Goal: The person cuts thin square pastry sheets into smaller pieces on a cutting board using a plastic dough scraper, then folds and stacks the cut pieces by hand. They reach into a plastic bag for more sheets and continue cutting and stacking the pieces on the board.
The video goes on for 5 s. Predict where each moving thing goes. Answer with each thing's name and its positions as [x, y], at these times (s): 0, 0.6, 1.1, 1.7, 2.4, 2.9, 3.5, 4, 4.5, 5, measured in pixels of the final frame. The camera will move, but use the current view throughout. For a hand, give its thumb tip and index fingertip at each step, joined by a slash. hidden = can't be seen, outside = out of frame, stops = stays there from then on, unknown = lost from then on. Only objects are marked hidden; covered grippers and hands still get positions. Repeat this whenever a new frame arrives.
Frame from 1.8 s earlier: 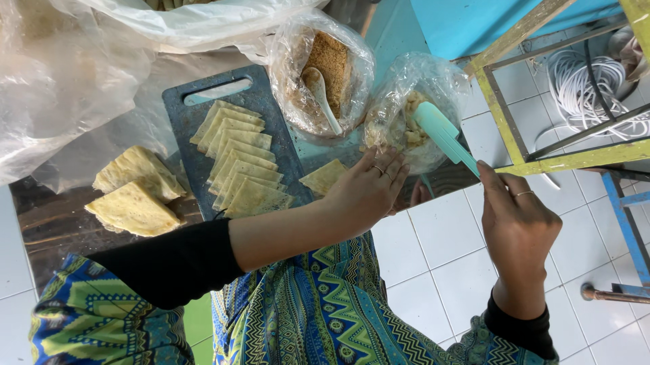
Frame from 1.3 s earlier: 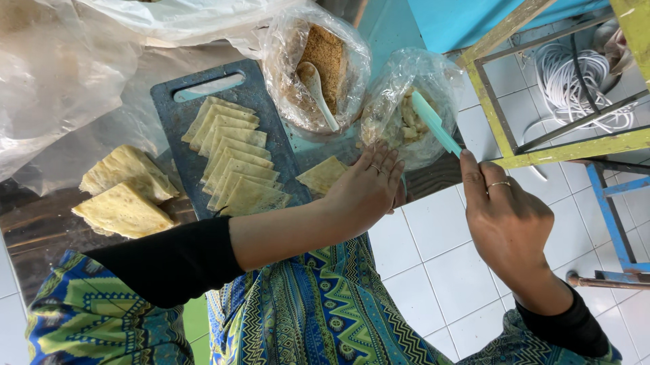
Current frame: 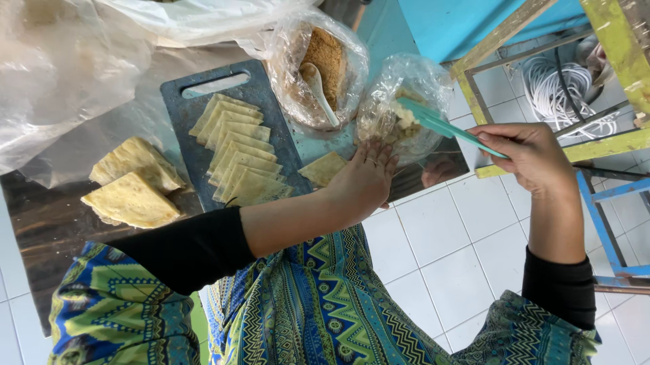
mint green plastic spatula: [447, 128] [415, 140] [307, 173] [327, 171] [299, 154] [284, 140] [285, 133] [298, 125] [299, 172] [287, 164]
left hand: [387, 204]/[393, 153] [326, 206]/[338, 193] [261, 201]/[233, 124] [261, 210]/[233, 130] [265, 210]/[221, 122] [265, 213]/[218, 119] [266, 199]/[234, 150] [262, 202]/[233, 157] [257, 206]/[232, 150] [258, 204]/[234, 154]
right hand: [485, 138]/[475, 130] [451, 167]/[446, 147] [354, 173]/[322, 164] [383, 154]/[340, 162] [311, 153]/[311, 140] [296, 139]/[294, 124] [296, 135]/[298, 121] [314, 125]/[322, 116] [318, 173]/[322, 163] [303, 171]/[312, 166]

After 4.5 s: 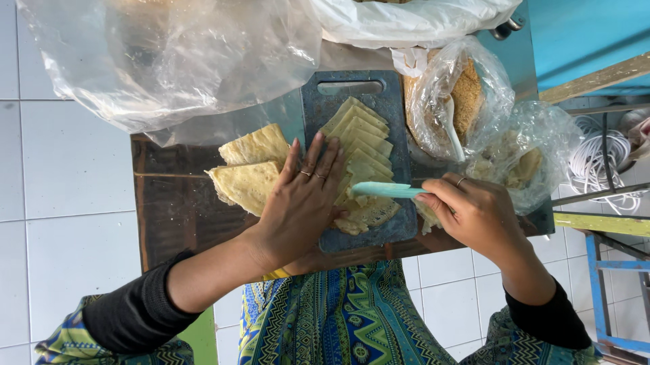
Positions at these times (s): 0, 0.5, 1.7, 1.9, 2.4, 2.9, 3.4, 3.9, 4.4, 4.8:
mint green plastic spatula: [398, 191] [386, 179] [407, 128] [391, 156] [385, 125] [388, 117] [406, 114] [433, 115] [380, 118] [410, 100]
left hand: [345, 212]/[338, 150] [346, 211]/[337, 155] [348, 208]/[337, 152] [348, 208]/[335, 151] [346, 210]/[334, 154] [356, 199]/[335, 142] stops
right hand: [419, 198]/[427, 189] [403, 191]/[414, 188] [423, 143]/[433, 143] [409, 166]/[419, 162] [397, 134]/[409, 136] [399, 120]/[415, 123] [434, 127]/[421, 114] [458, 126]/[450, 113] [393, 124]/[398, 118] [423, 102]/[425, 100]

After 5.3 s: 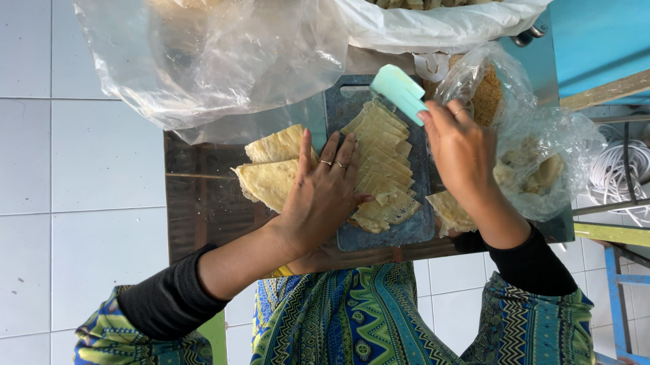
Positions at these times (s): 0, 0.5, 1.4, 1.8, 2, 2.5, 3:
mint green plastic spatula: [411, 101] [422, 124] [417, 114] [415, 140] [444, 136] [441, 182] [405, 179]
left hand: [372, 197]/[354, 144] [370, 197]/[355, 144] [369, 199]/[354, 144] [366, 199]/[353, 145] [368, 196]/[356, 143] [367, 194]/[354, 140] [371, 211]/[353, 144]
right hand: [420, 116]/[427, 106] [434, 136]/[437, 120] [430, 128]/[430, 111] [429, 155]/[428, 138] [457, 152]/[455, 134] [454, 196]/[457, 175] [420, 192]/[418, 174]

